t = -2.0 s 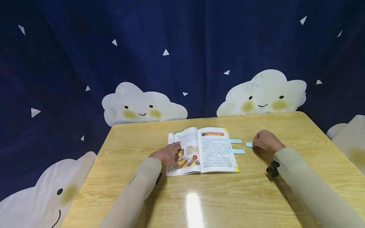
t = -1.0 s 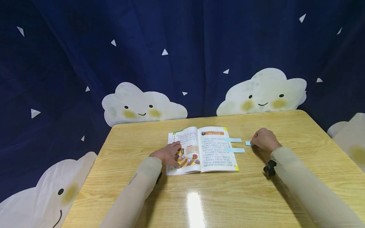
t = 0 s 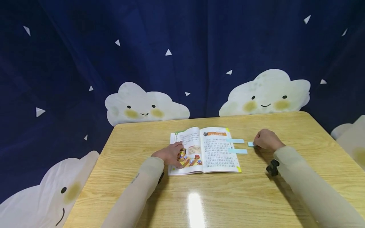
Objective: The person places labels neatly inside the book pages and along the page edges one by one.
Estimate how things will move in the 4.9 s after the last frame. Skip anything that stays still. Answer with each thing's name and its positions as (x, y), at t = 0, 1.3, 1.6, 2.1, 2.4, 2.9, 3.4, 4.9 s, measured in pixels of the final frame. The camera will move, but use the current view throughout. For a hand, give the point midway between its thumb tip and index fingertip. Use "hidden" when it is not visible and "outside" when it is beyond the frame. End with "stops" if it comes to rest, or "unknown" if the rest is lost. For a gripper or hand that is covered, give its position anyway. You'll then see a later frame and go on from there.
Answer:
light blue sticky label: (252, 144) (253, 144) (251, 148) (239, 161) (237, 164) (234, 164) (234, 164) hidden
right hand: (257, 144) (257, 144) (253, 147) (241, 159) (239, 162) (237, 163) (237, 164) (238, 172)

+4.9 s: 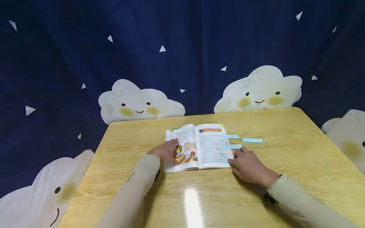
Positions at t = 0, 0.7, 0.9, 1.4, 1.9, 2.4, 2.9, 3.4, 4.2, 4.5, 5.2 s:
right hand: (233, 167) (232, 157) (234, 160) (233, 165) (234, 164) (235, 160) (232, 156) (239, 161) (239, 164) (239, 165) (235, 158)

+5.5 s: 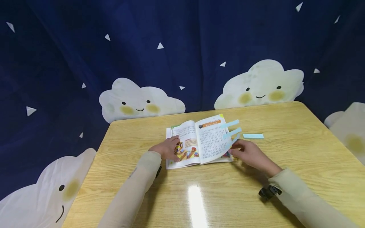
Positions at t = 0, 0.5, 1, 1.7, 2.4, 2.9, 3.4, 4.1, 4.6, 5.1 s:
light blue sticky label: (235, 140) (227, 135) hidden hidden hidden hidden hidden hidden hidden hidden
right hand: (229, 149) (222, 139) (217, 138) (211, 135) (203, 134) (196, 140) (197, 148) (205, 156) stops

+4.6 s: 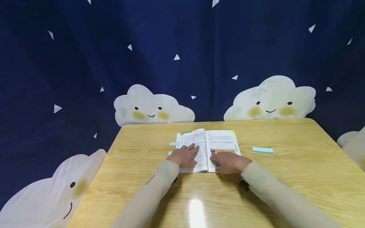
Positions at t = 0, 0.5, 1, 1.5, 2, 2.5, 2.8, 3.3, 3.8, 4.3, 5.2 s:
left hand: (200, 154) (200, 156) (201, 157) (200, 153) (195, 154) stops
right hand: (214, 166) (214, 167) (216, 165) (224, 166) (235, 169) (235, 166) (238, 161) (256, 148) (263, 145) (265, 148) (266, 148)

